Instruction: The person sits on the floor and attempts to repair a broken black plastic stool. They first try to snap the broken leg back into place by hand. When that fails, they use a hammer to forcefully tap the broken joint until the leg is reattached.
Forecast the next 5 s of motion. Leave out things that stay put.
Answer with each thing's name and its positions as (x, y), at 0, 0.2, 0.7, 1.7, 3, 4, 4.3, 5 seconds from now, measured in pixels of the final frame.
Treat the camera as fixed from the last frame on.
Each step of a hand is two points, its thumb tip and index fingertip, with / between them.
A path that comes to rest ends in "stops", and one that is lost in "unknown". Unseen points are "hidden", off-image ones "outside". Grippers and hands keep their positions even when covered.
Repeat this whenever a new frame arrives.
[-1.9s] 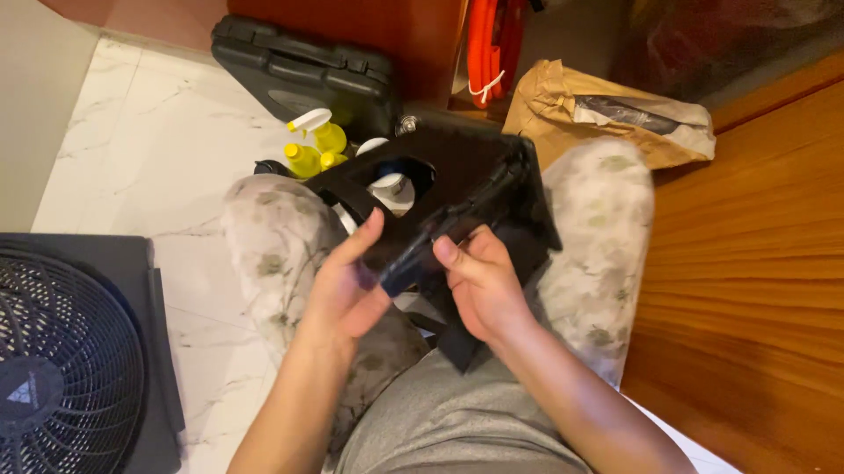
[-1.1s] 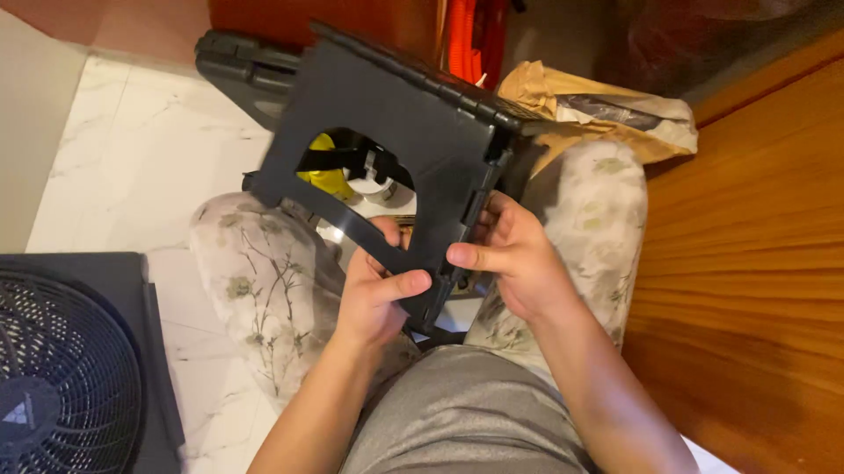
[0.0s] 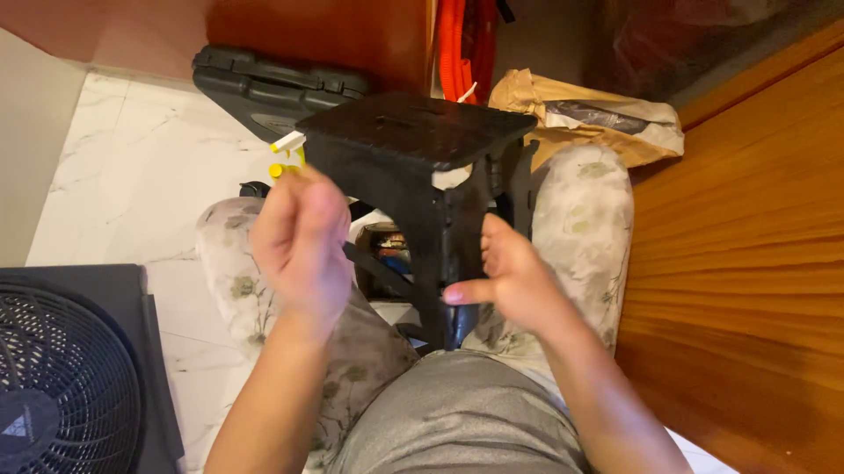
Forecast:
black plastic folding stool: (422, 198) (423, 201) (413, 196) (420, 190) (415, 200) (466, 201) (469, 208) (467, 213)
left hand: (318, 192)/(327, 213) (287, 277)/(306, 307) (370, 226)/(366, 270) (426, 278)/(424, 267) (383, 279)/(381, 311) (401, 175)/(390, 137) (388, 176)/(380, 137) (388, 184)/(380, 140)
right hand: (447, 304)/(447, 227) (463, 290)/(457, 223) (468, 260)/(458, 237) (485, 291)/(477, 216) (413, 294)/(439, 245) (475, 307)/(466, 246) (563, 242)/(561, 233) (501, 285)/(507, 245)

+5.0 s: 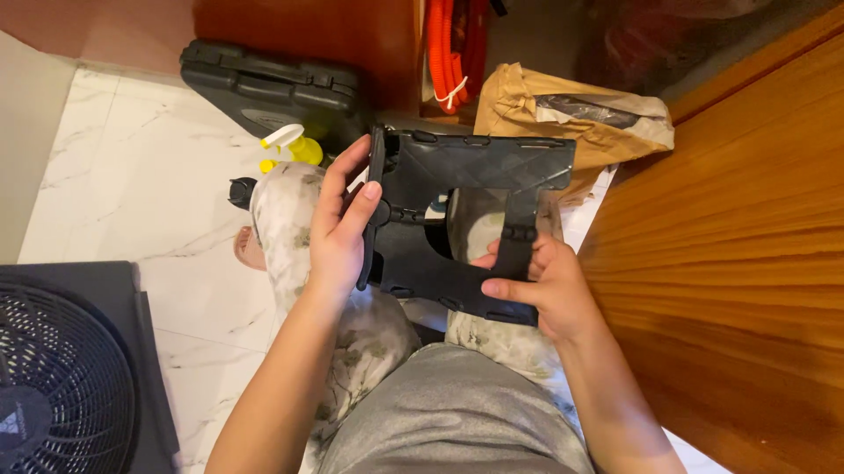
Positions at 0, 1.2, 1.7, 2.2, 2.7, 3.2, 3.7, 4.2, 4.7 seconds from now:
black plastic folding stool: (455, 217) (460, 187) (416, 191) (407, 198) (423, 237) (412, 250) (408, 254) (419, 184) (405, 209)
left hand: (374, 189)/(366, 143) (454, 314)/(458, 261) (439, 247)/(437, 204) (435, 221)/(400, 211) (437, 104)/(437, 143) (422, 115)/(422, 166) (415, 111)/(406, 163) (341, 68)/(348, 129) (417, 231)/(383, 202)
right hand: (491, 290)/(498, 249) (481, 303)/(503, 273) (465, 226)/(475, 192) (446, 276)/(471, 215) (459, 138)/(430, 174) (437, 148)/(431, 176) (437, 149)/(429, 177) (399, 229)/(434, 180) (428, 245)/(452, 192)

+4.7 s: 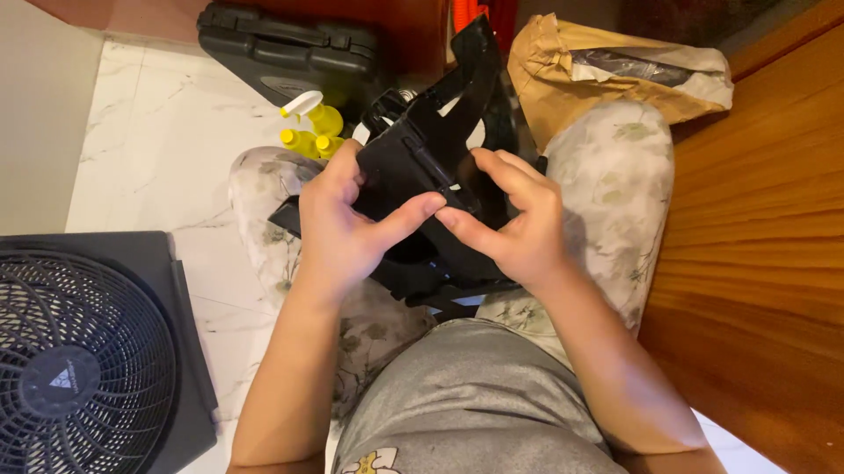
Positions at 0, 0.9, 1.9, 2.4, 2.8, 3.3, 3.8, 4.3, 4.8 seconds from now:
black plastic folding stool: (422, 178) (457, 175) (505, 111) (511, 106) (418, 252) (407, 255) (402, 244) (411, 260) (420, 266)
claw hammer with wooden handle: hidden hidden hidden (367, 215) (347, 240) (308, 267) (299, 342) (356, 268) (329, 164)
left hand: (433, 202)/(398, 171) (479, 116)/(431, 97) (427, 223)/(423, 218) (347, 230)/(355, 231) (346, 276)/(348, 260) (303, 298)/(310, 282) (352, 309)/(352, 296) (363, 294)/(341, 285) (403, 223)/(355, 196)
right hand: (447, 216)/(473, 159) (495, 118)/(487, 112) (575, 92)/(559, 102) (586, 81)/(555, 96) (444, 163)/(430, 166) (454, 163)/(443, 186) (453, 172)/(437, 183) (450, 163)/(431, 176) (476, 249)/(437, 217)

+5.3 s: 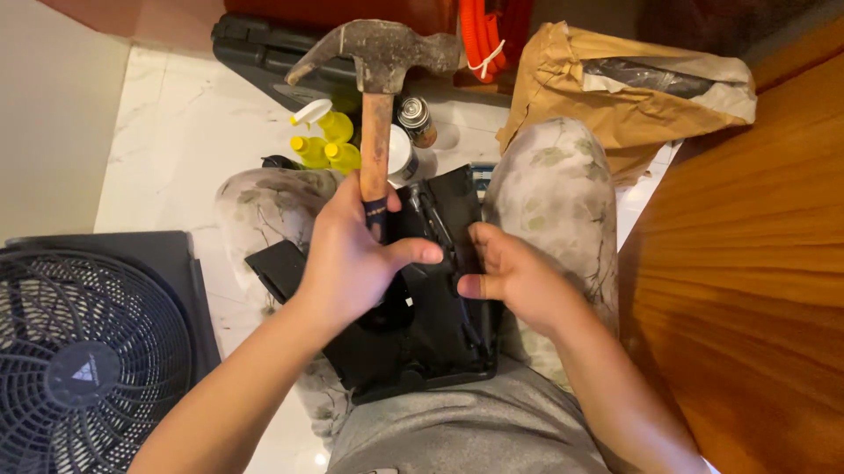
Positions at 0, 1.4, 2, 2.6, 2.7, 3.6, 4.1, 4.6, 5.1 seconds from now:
black plastic folding stool: (409, 296) (413, 310) (412, 296) (442, 208) (455, 207) (442, 187) (467, 171) (463, 187) (456, 178)
claw hammer with wooden handle: (376, 151) (369, 178) (366, 181) (286, 183) (315, 190) (291, 273) (211, 334) (225, 398) (324, 326)
left hand: (442, 252)/(388, 206) (434, 289)/(389, 240) (407, 273)/(382, 234) (391, 244)/(336, 211) (403, 256)/(357, 218) (398, 295)/(344, 278) (208, 374)/(226, 362) (260, 393)/(277, 386) (323, 359)/(316, 358)
right hand: (458, 291)/(450, 245) (458, 320)/(477, 267) (495, 266)/(476, 251) (387, 334)/(459, 208) (398, 338)/(452, 224) (461, 235)/(470, 257) (433, 206)/(447, 199) (416, 228)/(427, 197) (403, 227)/(414, 230)

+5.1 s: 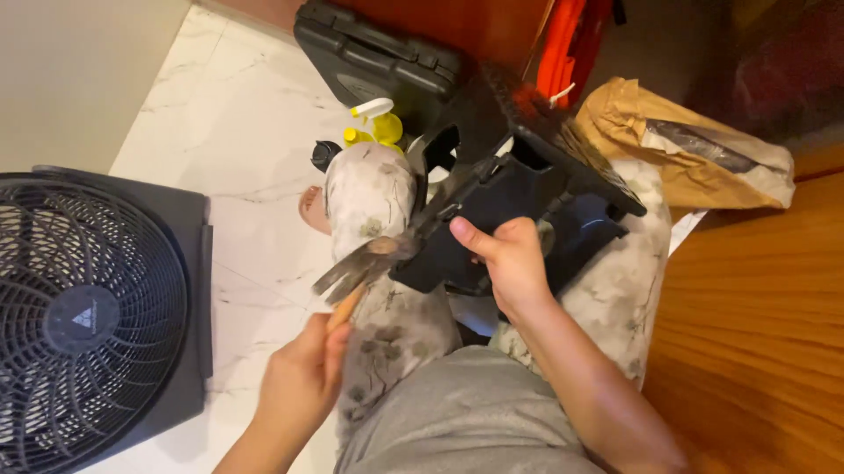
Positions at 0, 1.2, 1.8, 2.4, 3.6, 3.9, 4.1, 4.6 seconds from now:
black plastic folding stool: (514, 191) (516, 186) (514, 180) (535, 182) (537, 219) (543, 220) (540, 222) (529, 226)
claw hammer with wooden handle: (346, 305) (300, 303) (390, 197) (418, 187) (435, 178) (426, 195) (419, 209) (392, 227)
left hand: (340, 337)/(330, 335) (303, 344)/(314, 340) (431, 261)/(400, 247) (448, 267)/(420, 236) (468, 269)/(439, 232) (465, 271)/(437, 239) (463, 287)/(435, 256) (397, 253)/(405, 268)
right hand: (455, 224)/(461, 230) (482, 225)/(479, 218) (466, 251)/(458, 237) (474, 245)/(475, 231) (463, 276)/(497, 234) (494, 268)/(502, 235) (547, 226)/(525, 227) (502, 227)/(495, 241)

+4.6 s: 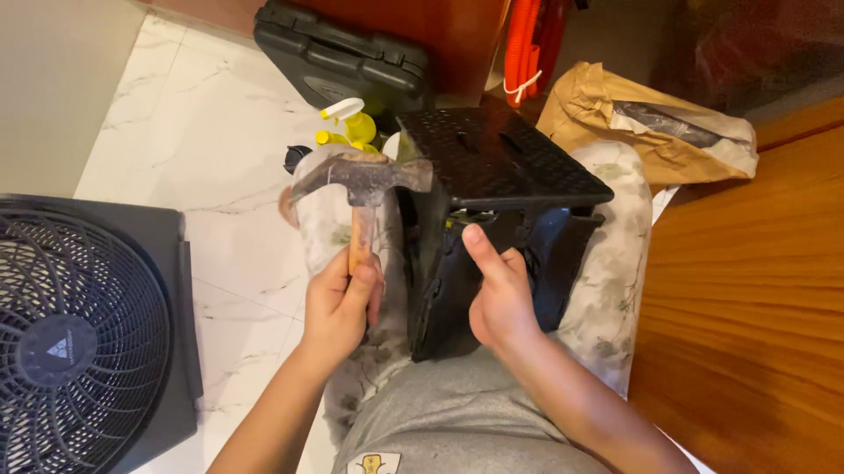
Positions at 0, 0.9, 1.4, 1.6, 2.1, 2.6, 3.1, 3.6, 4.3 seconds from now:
black plastic folding stool: (501, 224) (490, 224) (487, 226) (490, 228) (490, 226) (499, 222) (507, 221) (503, 222) (482, 230)
claw hammer with wooden handle: (361, 237) (284, 343) (357, 287) (270, 377) (345, 252) (343, 287) (373, 284) (326, 283) (364, 283)
left hand: (367, 264)/(379, 277) (329, 317)/(305, 312) (354, 311)/(331, 311) (333, 345)/(318, 336) (361, 275)/(365, 289) (339, 306)/(358, 338) (366, 312)/(381, 338) (325, 312)/(351, 338) (357, 306)/(375, 333)
right hand: (474, 228)/(469, 242) (413, 276)/(408, 249) (409, 287)/(406, 255) (414, 285)/(406, 259) (468, 237)/(429, 234) (522, 232)/(468, 221) (527, 235)/(494, 224) (479, 278)/(475, 299) (467, 205)/(463, 185)

